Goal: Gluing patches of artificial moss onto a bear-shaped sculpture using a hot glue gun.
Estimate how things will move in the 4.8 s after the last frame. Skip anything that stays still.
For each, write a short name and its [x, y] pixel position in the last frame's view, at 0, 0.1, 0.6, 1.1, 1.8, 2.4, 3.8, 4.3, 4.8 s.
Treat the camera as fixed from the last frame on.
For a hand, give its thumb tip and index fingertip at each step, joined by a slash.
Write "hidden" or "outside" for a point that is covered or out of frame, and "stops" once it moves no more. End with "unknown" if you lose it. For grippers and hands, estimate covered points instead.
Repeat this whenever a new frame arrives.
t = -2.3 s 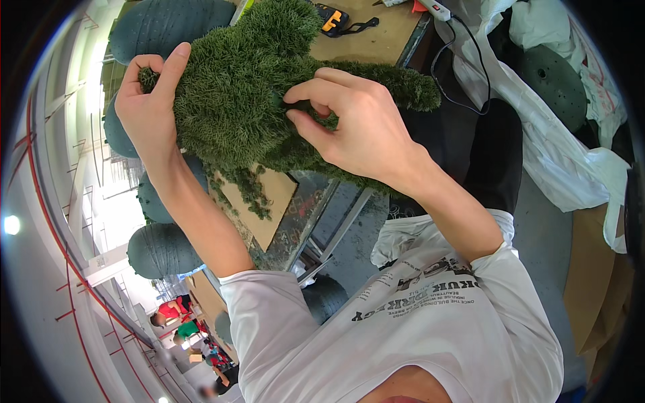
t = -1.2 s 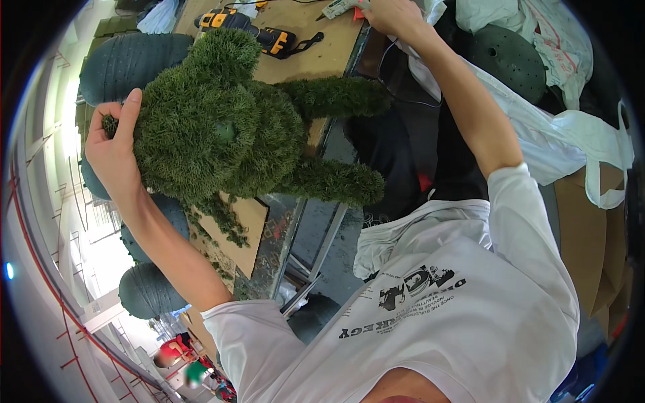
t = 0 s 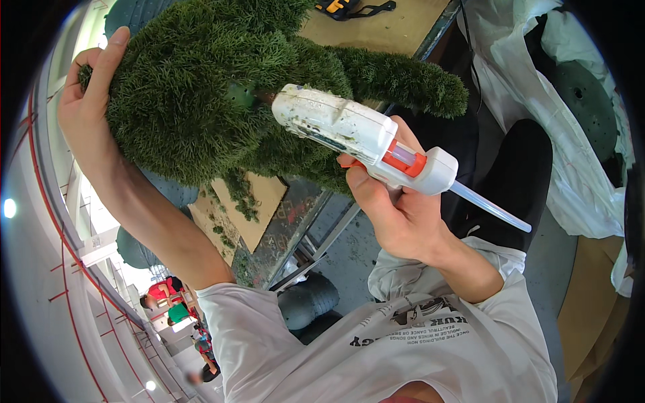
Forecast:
white hot glue gun: [358, 139] [355, 139] [349, 136] [349, 135] [350, 139] [340, 138] outside outside outside
small green moss tuft: [86, 75] [88, 74] [87, 73] [87, 73] [87, 75] [89, 76] [91, 64] [91, 50] [87, 53]
left hand: [122, 38]/[113, 52] [127, 38]/[114, 54] [124, 39]/[116, 50] [128, 36]/[114, 57] [130, 36]/[115, 57] [124, 35]/[114, 51] [120, 34]/[120, 42] [108, 35]/[108, 24] [99, 39]/[103, 32]
right hand: [348, 178]/[353, 170] [347, 175]/[352, 167] [341, 177]/[342, 162] [337, 175]/[341, 157] [342, 181]/[343, 163] [342, 172]/[336, 147] outside outside [108, 27]/[116, 19]

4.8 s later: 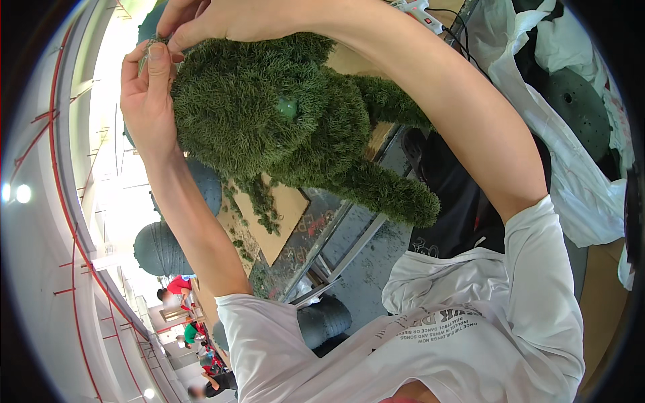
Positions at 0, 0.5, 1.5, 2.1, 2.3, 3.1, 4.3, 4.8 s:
small green moss tuft: [149, 55] [150, 36] [320, 109] [296, 110] [289, 114] [286, 112] [284, 109] [285, 105]
left hand: [159, 46]/[158, 41] [175, 49]/[160, 41] [260, 125]/[238, 120] stops
right hand: [175, 38]/[179, 33] [166, 15]/[171, 20] [331, 114]/[325, 103] [312, 115]/[305, 98] [307, 119]/[301, 106] [305, 114]/[297, 107] [299, 117]/[301, 106] [302, 114]/[305, 107]

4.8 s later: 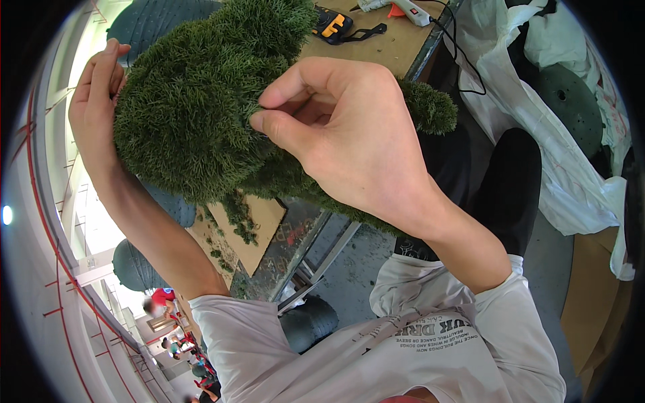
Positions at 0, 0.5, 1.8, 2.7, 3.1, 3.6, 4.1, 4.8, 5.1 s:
small green moss tuft: hidden hidden [373, 213] [384, 198] [346, 154] [267, 105] [259, 114] [252, 110] [250, 105]
left hand: [113, 44]/[128, 51] [122, 42]/[132, 48] [345, 233]/[329, 196] [361, 203]/[367, 192] [256, 137]/[192, 118] [225, 120]/[189, 74] [216, 121]/[226, 95] [226, 121]/[228, 102] [226, 120]/[227, 102]
right hand: [273, 119]/[277, 110] [265, 124]/[275, 118] [384, 226]/[383, 207] [393, 211]/[386, 188] [361, 159]/[354, 140] [278, 114]/[276, 103] [273, 121]/[274, 113] [281, 112]/[268, 107] [270, 113]/[277, 97]

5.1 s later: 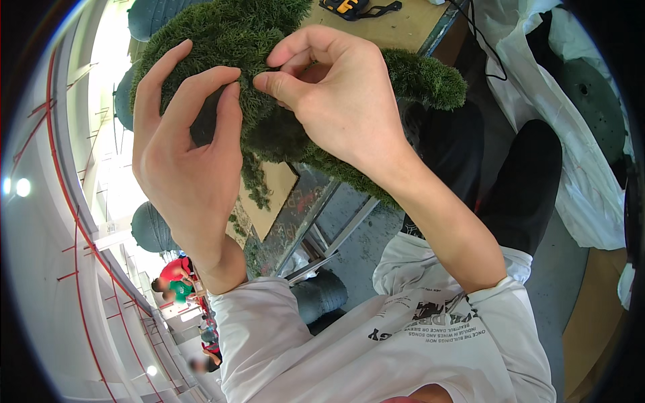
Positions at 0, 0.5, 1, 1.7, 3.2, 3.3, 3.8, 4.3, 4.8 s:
left hand: [227, 87]/[227, 72] [211, 88]/[214, 65] [128, 26]/[152, 33] [129, 31]/[144, 39] [300, 234]/[299, 232] [306, 242]/[301, 241] [255, 84]/[209, 47] [226, 90]/[202, 61] [224, 92]/[230, 62]
right hand: [269, 81]/[278, 67] [260, 85]/[294, 35] [260, 84]/[292, 35] [263, 87]/[284, 39] [334, 133]/[336, 128] [319, 101]/[325, 101] [270, 54]/[309, 56] [259, 86]/[299, 66] [258, 95]/[295, 66]

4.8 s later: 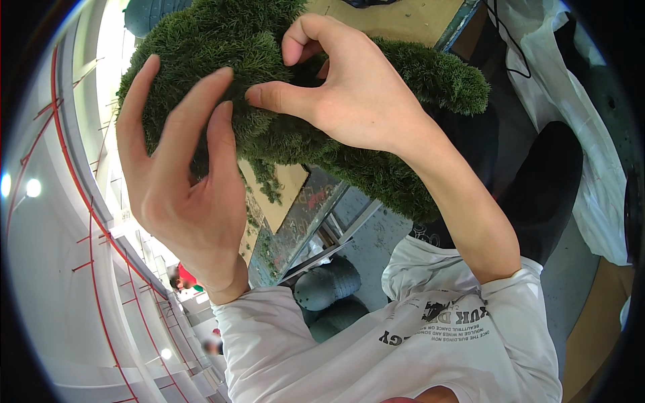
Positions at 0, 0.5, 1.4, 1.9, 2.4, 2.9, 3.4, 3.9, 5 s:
left hand: [214, 108]/[215, 76] [203, 144]/[226, 108] [82, 106]/[97, 83] [138, 44]/[158, 38] [153, 165]/[163, 143] [236, 209]/[248, 199] [256, 189]/[272, 188] [275, 192]/[288, 191] [286, 192]/[301, 192]
right hand: [254, 106]/[295, 67] [254, 106]/[295, 70] [251, 104]/[294, 63] [264, 88]/[316, 51] [243, 76]/[242, 50] [267, 36]/[261, 31] [247, 141]/[171, 97] [195, 117]/[151, 92] [150, 85]/[154, 80]

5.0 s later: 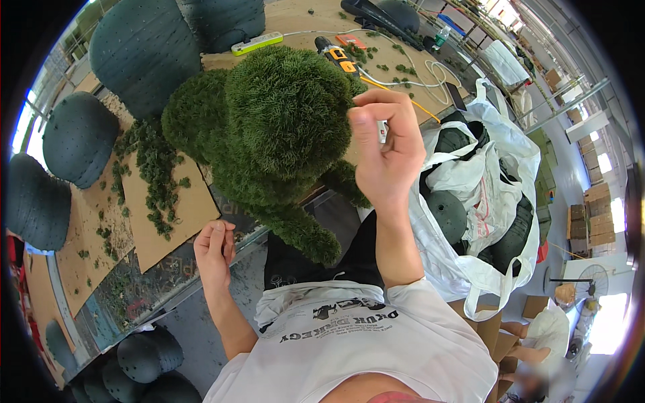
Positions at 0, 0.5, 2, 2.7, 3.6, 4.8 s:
left hand: [217, 222]/[229, 226] [215, 223]/[228, 228] [203, 237]/[216, 239] [213, 229]/[225, 234] [222, 224]/[235, 230] [215, 230]/[227, 236]
right hand: [354, 109]/[361, 113] [305, 151]/[319, 145] [302, 215]/[304, 207] [305, 169]/[302, 181] [325, 165]/[311, 169] [323, 245]/[318, 243]

